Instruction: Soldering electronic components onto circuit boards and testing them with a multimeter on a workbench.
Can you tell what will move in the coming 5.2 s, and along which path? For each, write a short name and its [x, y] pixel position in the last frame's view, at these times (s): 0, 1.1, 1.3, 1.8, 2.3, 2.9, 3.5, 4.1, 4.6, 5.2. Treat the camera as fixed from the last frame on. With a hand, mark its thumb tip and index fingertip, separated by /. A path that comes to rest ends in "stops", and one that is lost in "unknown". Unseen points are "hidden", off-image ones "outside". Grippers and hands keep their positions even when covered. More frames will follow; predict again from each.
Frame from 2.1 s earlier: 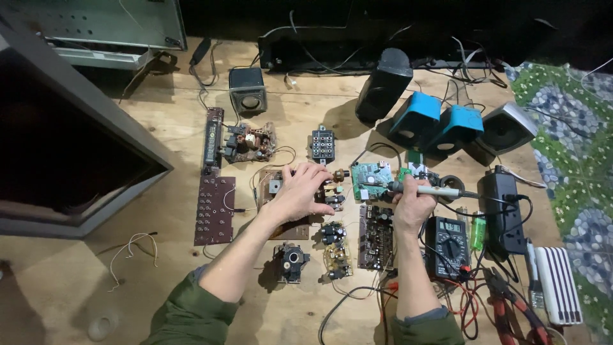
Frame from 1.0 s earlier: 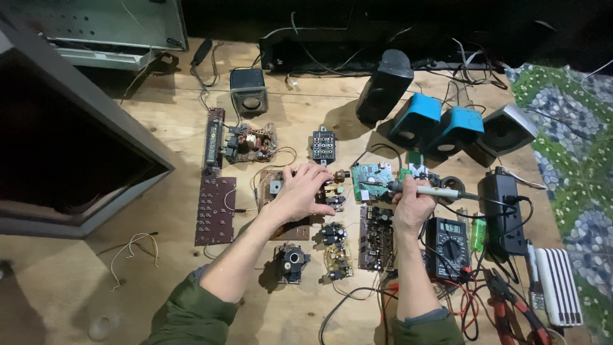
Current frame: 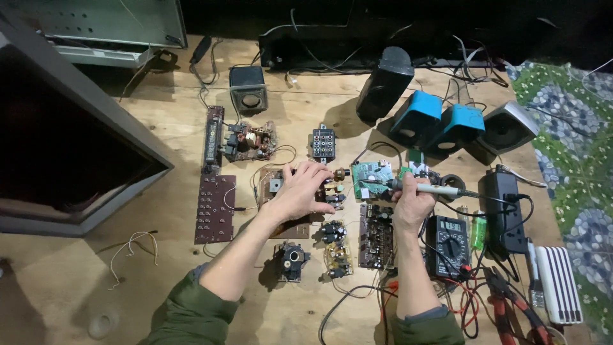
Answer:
soldering iron with pale grey-green handle: [421, 188] [423, 189] [422, 189] [418, 189] [383, 184] [379, 193] [358, 205] [348, 205] [352, 203] [356, 200]
left hand: [333, 214]/[332, 177] [333, 213]/[332, 178] [333, 213]/[331, 178] [332, 193]/[326, 168] [309, 184]/[309, 177] [315, 180]/[319, 176] [310, 182]/[308, 179] stops
right hand: [407, 172]/[404, 183] [408, 175]/[404, 186] [410, 174]/[405, 184] [405, 173]/[400, 182] [366, 170]/[365, 175] [361, 178]/[362, 182] [337, 190]/[339, 191] [330, 190]/[333, 192] [334, 188]/[336, 191] [336, 186]/[339, 190]

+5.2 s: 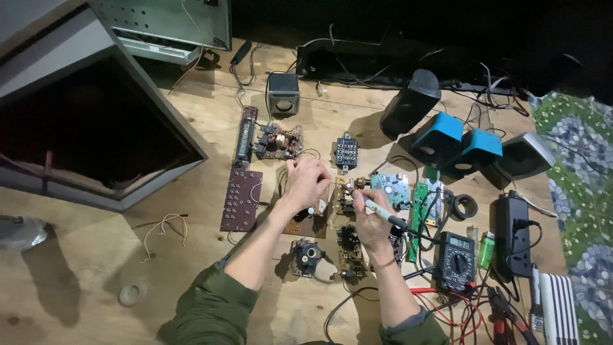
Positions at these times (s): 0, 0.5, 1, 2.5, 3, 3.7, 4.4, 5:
soldering iron with pale grey-green handle: [374, 206] [388, 196] stops
right hand: [357, 191]/[359, 195] [374, 184]/[375, 182] stops

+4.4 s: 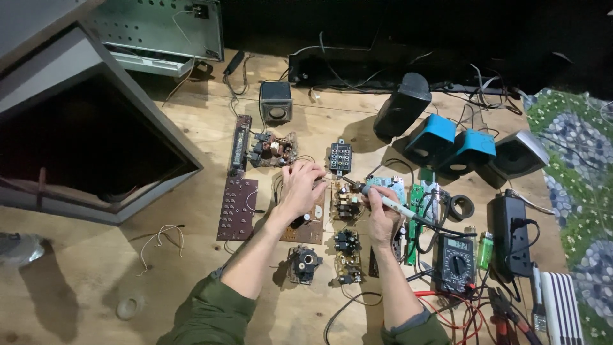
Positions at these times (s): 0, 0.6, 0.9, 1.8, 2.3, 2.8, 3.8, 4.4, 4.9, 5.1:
soldering iron with pale grey-green handle: [384, 199] [385, 200] [385, 199] [385, 199] [426, 205] [427, 211] stops
left hand: [326, 186]/[325, 177] [325, 183]/[324, 177] [324, 181]/[325, 175] [322, 181]/[323, 178] [325, 180]/[324, 172] [346, 211]/[345, 194] [354, 225]/[357, 206] [349, 223]/[359, 214] [348, 220]/[361, 211] [350, 221]/[362, 205]
right hand: [371, 186]/[372, 183] [372, 186]/[372, 183] [371, 186]/[372, 182] [372, 187]/[373, 183] [417, 189]/[412, 195] [417, 198]/[414, 206] stops

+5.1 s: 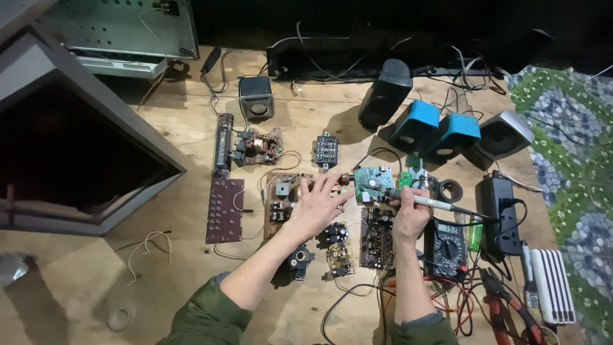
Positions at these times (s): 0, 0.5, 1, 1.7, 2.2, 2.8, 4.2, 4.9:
left hand: [339, 213]/[350, 196] [340, 213]/[350, 193] [340, 213]/[351, 189] [338, 213]/[351, 188] [338, 213]/[350, 190] [338, 213]/[350, 189] [327, 213]/[329, 180] [327, 212]/[329, 180]

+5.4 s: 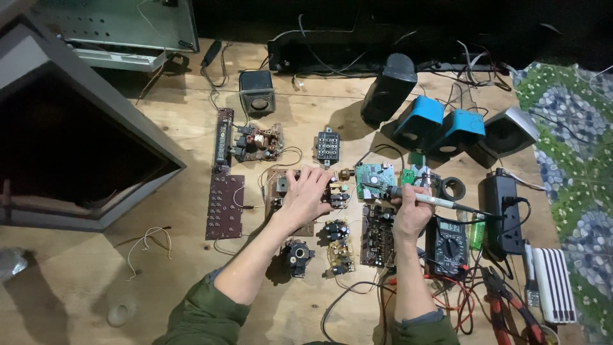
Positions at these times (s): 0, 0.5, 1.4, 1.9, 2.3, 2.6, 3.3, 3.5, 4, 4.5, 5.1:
soldering iron with pale grey-green handle: [418, 196] [418, 197] [419, 198] [419, 198] [420, 197] [420, 198] [421, 186] [417, 193] [418, 190] [418, 190] [366, 188]
left hand: [328, 209]/[330, 176] [328, 210]/[331, 176] [329, 211]/[331, 176] [329, 211]/[331, 176] [329, 210]/[331, 176] [330, 210]/[330, 177] [328, 199]/[332, 165] [327, 207]/[329, 175] [328, 205]/[329, 173] [328, 206]/[329, 172] [312, 198]/[309, 173]
right hand: [407, 182]/[402, 188] [407, 181]/[404, 187] [408, 184]/[404, 192] [409, 184]/[405, 193] [409, 184]/[406, 192] [410, 184]/[407, 190] [415, 173]/[411, 182] [410, 180]/[407, 189] [409, 177]/[405, 187] [409, 176]/[405, 186] [347, 180]/[348, 183]

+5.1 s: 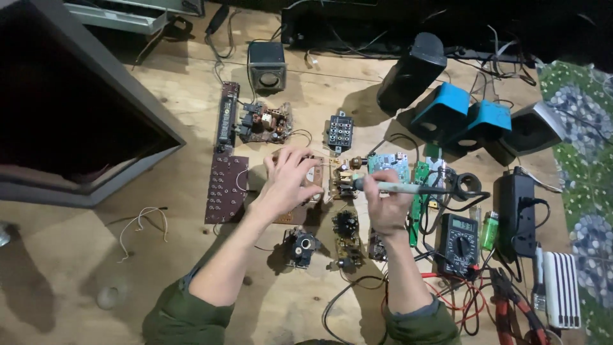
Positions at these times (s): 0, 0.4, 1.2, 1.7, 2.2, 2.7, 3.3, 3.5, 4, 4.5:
soldering iron with pale grey-green handle: [381, 186] [374, 192] [383, 160] [391, 159] [372, 171] [370, 171] hidden hidden hidden hidden
left hand: [320, 192]/[318, 165] [323, 198]/[320, 166] [318, 165]/[317, 164] stops
right hand: [361, 175]/[361, 178] [357, 179]/[357, 182] [369, 151]/[368, 157] [376, 148]/[373, 156] [355, 160]/[354, 167] [350, 161]/[354, 166] [392, 325]/[400, 334] [369, 330]/[354, 339] unknown

